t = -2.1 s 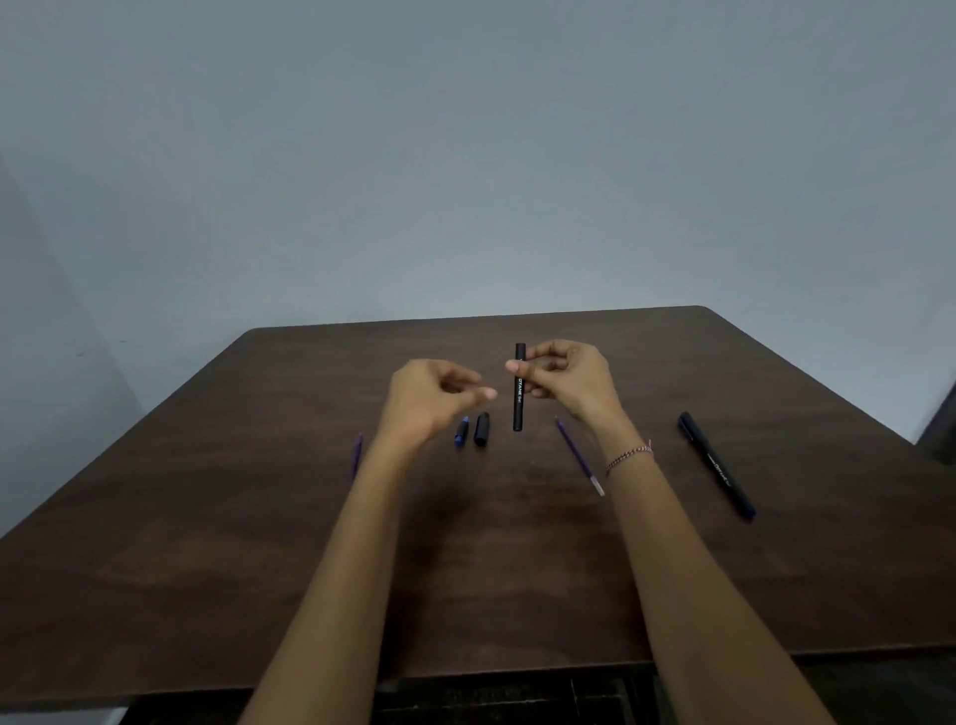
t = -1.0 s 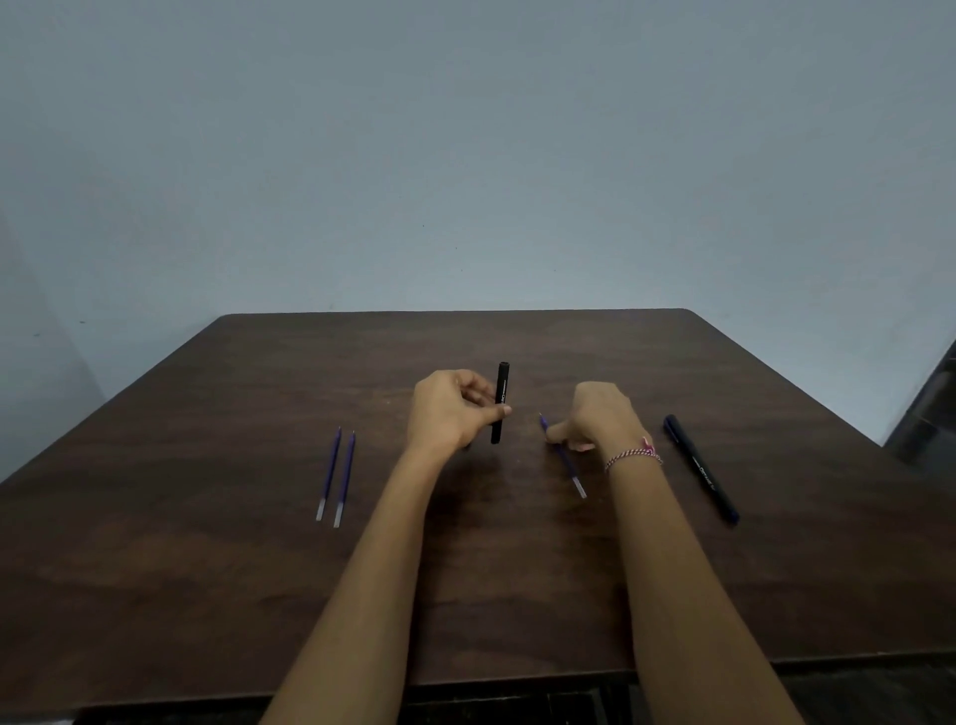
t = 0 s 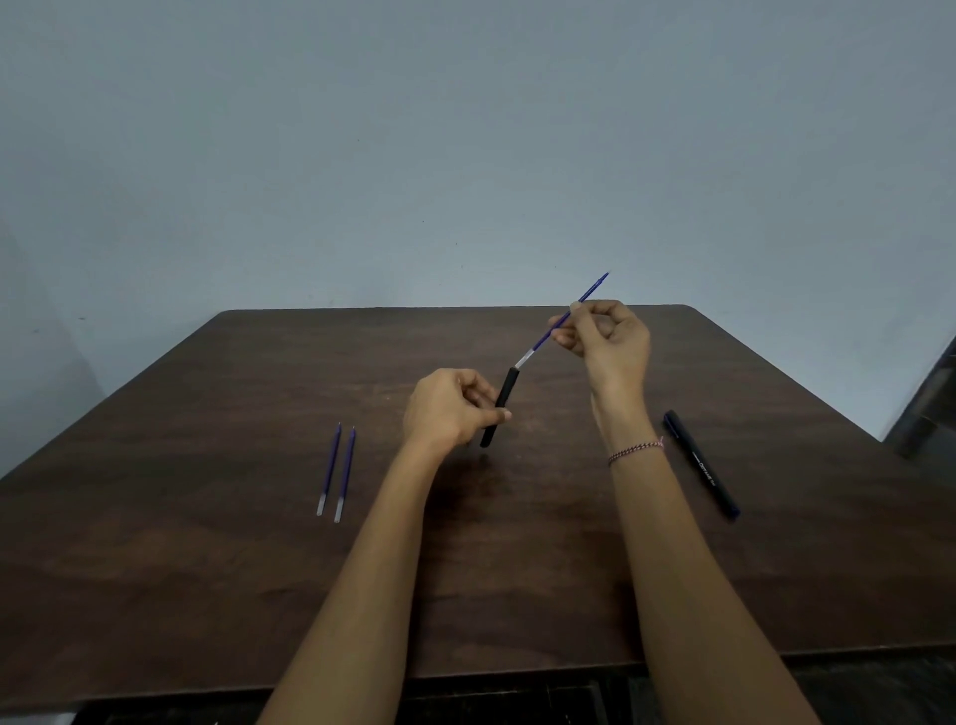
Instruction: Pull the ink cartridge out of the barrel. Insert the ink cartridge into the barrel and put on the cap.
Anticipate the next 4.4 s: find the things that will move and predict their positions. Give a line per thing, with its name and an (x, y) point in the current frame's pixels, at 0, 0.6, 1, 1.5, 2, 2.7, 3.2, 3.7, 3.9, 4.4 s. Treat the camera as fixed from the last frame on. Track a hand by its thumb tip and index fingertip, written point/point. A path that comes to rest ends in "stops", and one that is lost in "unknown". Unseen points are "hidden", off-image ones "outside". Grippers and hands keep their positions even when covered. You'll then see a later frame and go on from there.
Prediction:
black pen barrel: (499, 407) (496, 406) (494, 402) (484, 391) (468, 374) (437, 364) (444, 369) (477, 400) stops
blue ink cartridge: (562, 320) (556, 323) (548, 327) (507, 349) (489, 328) (450, 314) (451, 317) (508, 360) stops
black and blue pen tip section: (445, 425) (445, 425) (445, 425) (445, 425) (445, 425) (445, 425) (507, 356) (554, 325) (548, 319) (541, 321)
left hand: (514, 413)/(495, 403) (509, 412)/(492, 401) (507, 407)/(494, 398) (497, 391)/(482, 383) (480, 379)/(465, 374) (449, 363)/(434, 358) (455, 368)/(441, 362) (486, 409)/(474, 397) stops
right hand: (576, 306)/(574, 310) (571, 306)/(570, 313) (560, 308)/(561, 316) (508, 327)/(510, 333) (525, 312)/(520, 312) (431, 433)/(445, 381) (500, 375)/(503, 339) (541, 335)/(565, 319) (537, 332)/(562, 318) (529, 336)/(550, 319)

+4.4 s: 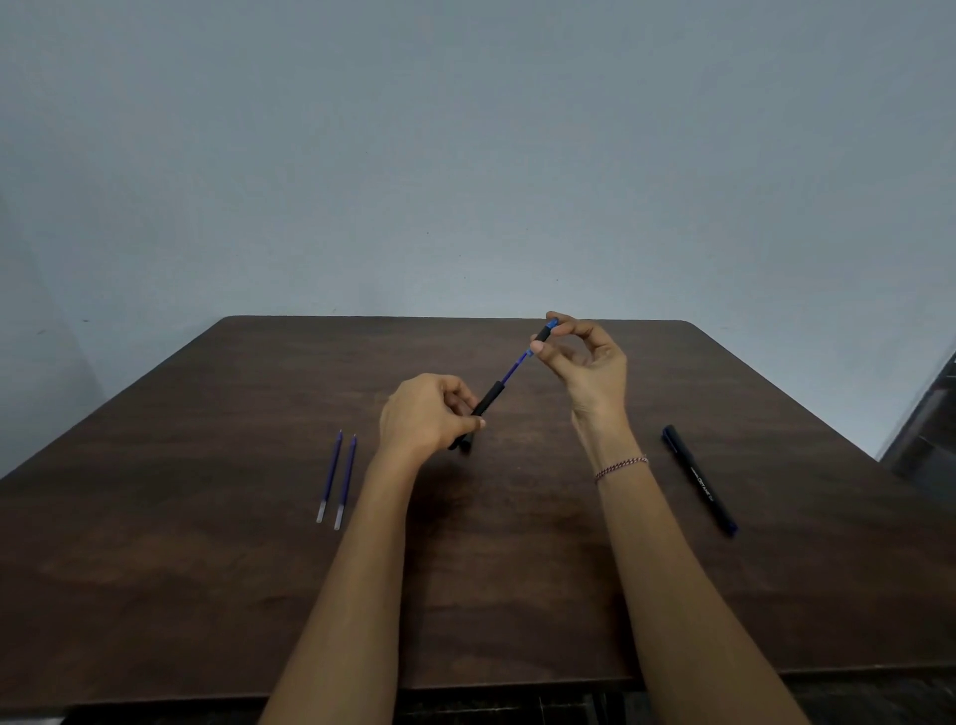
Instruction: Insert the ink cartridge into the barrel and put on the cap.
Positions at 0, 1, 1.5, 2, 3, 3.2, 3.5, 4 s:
black and blue pen tip section: (544, 335) (547, 334) (551, 332) (554, 330) (513, 355) stops
right hand: (531, 349)/(552, 333) (530, 342)/(553, 312) (535, 340)/(558, 309) (536, 337)/(560, 308) (507, 352)/(517, 330) (511, 350)/(516, 332) (508, 353)/(507, 345) (526, 340)/(504, 337)

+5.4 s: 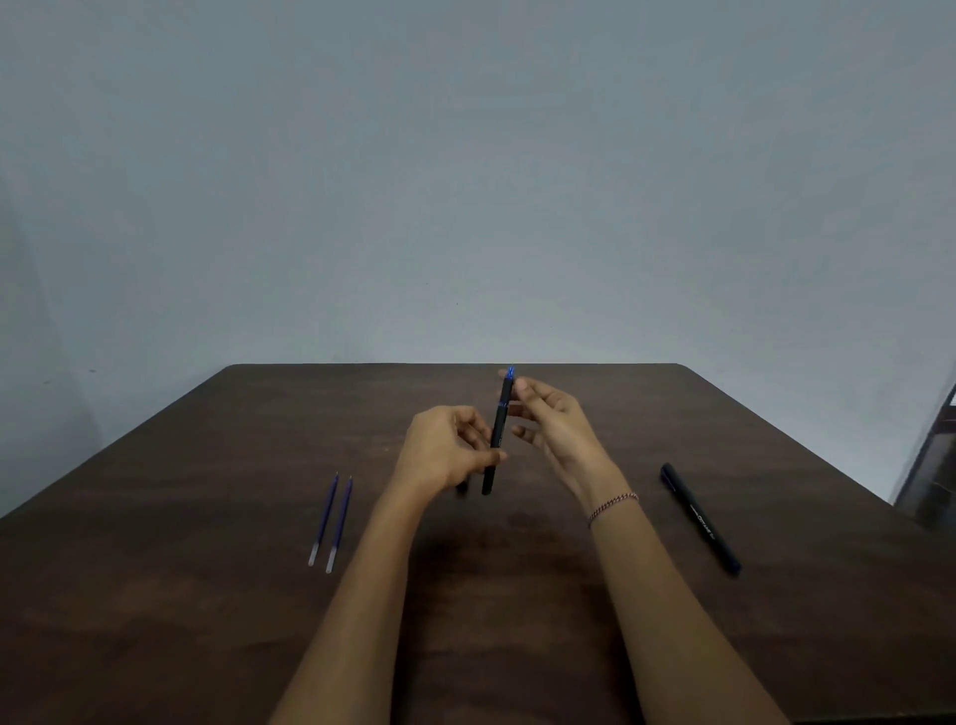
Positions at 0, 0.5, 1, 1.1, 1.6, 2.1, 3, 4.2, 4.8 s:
black pen barrel: (494, 450) (492, 452) (495, 452) (493, 450) (494, 452) (492, 451) (451, 433) (468, 475) (476, 479)
black and blue pen tip section: (506, 389) (505, 390) (509, 392) (508, 388) (509, 392) (512, 393) (459, 376) (481, 414) (497, 416)
black pen cap: (463, 486) (463, 486) (463, 486) (463, 486) (463, 486) (463, 486) (464, 476) (523, 399) (520, 382)
left hand: (506, 455)/(492, 441) (503, 456)/(490, 443) (507, 459)/(493, 445) (506, 458)/(492, 444) (505, 459)/(492, 444) (506, 458)/(491, 444) (464, 429)/(446, 424) (481, 468)/(464, 458) (491, 474)/(476, 460)
right hand: (511, 383)/(496, 379) (507, 384)/(491, 382) (509, 381)/(502, 387) (514, 379)/(494, 380) (507, 383)/(499, 387) (509, 381)/(500, 382) (454, 462)/(456, 453) (523, 388)/(535, 377) (516, 378)/(534, 358)

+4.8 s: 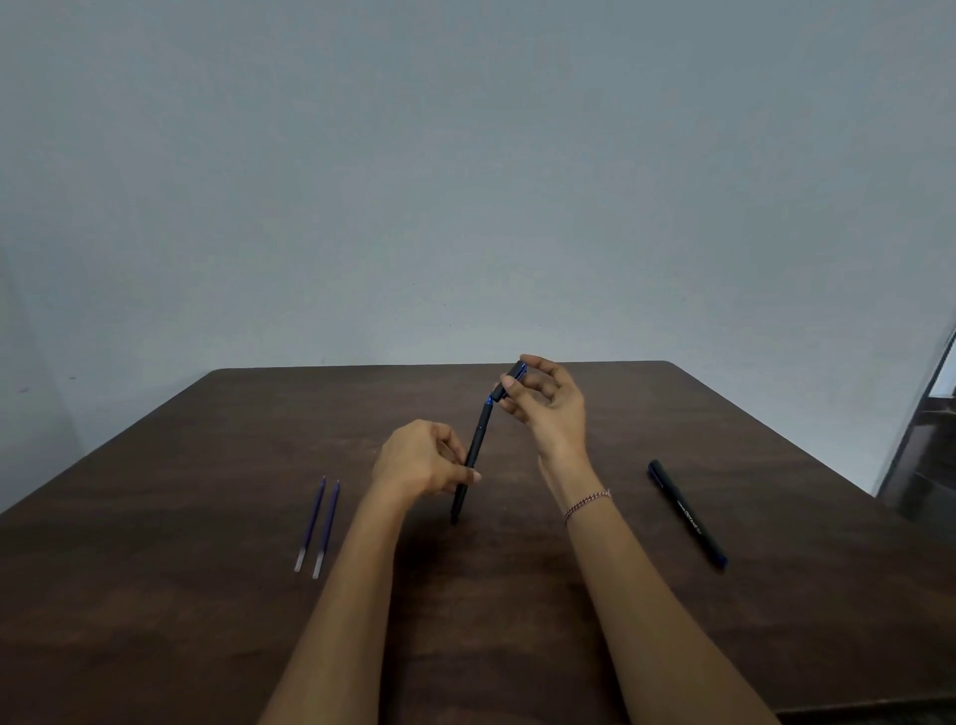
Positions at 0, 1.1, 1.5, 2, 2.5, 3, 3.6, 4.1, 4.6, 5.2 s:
black pen barrel: (465, 478) (468, 472) (468, 460) (463, 453) (471, 454) (491, 461) (640, 516) (683, 541) (687, 536) (682, 532)
black pen cap: (508, 381) (514, 372) (500, 382) (483, 382) (496, 387) (508, 400) (624, 464) (662, 493) (664, 492) (653, 482)
left hand: (480, 473)/(464, 460) (484, 473)/(467, 458) (485, 464)/(468, 452) (477, 452)/(465, 442) (481, 449)/(473, 439) (499, 461)/(489, 450) (639, 508)/(626, 499) (688, 532)/(672, 521) (683, 527)/(667, 513) (666, 510)/(657, 509)
right hand: (503, 377)/(521, 357) (510, 370)/(522, 346) (496, 383)/(504, 356) (455, 429)/(487, 356) (468, 433)/(500, 368) (509, 397)/(513, 379) (601, 436)/(613, 437) (632, 471)/(655, 457) (638, 475)/(654, 458) (640, 441)/(671, 437)

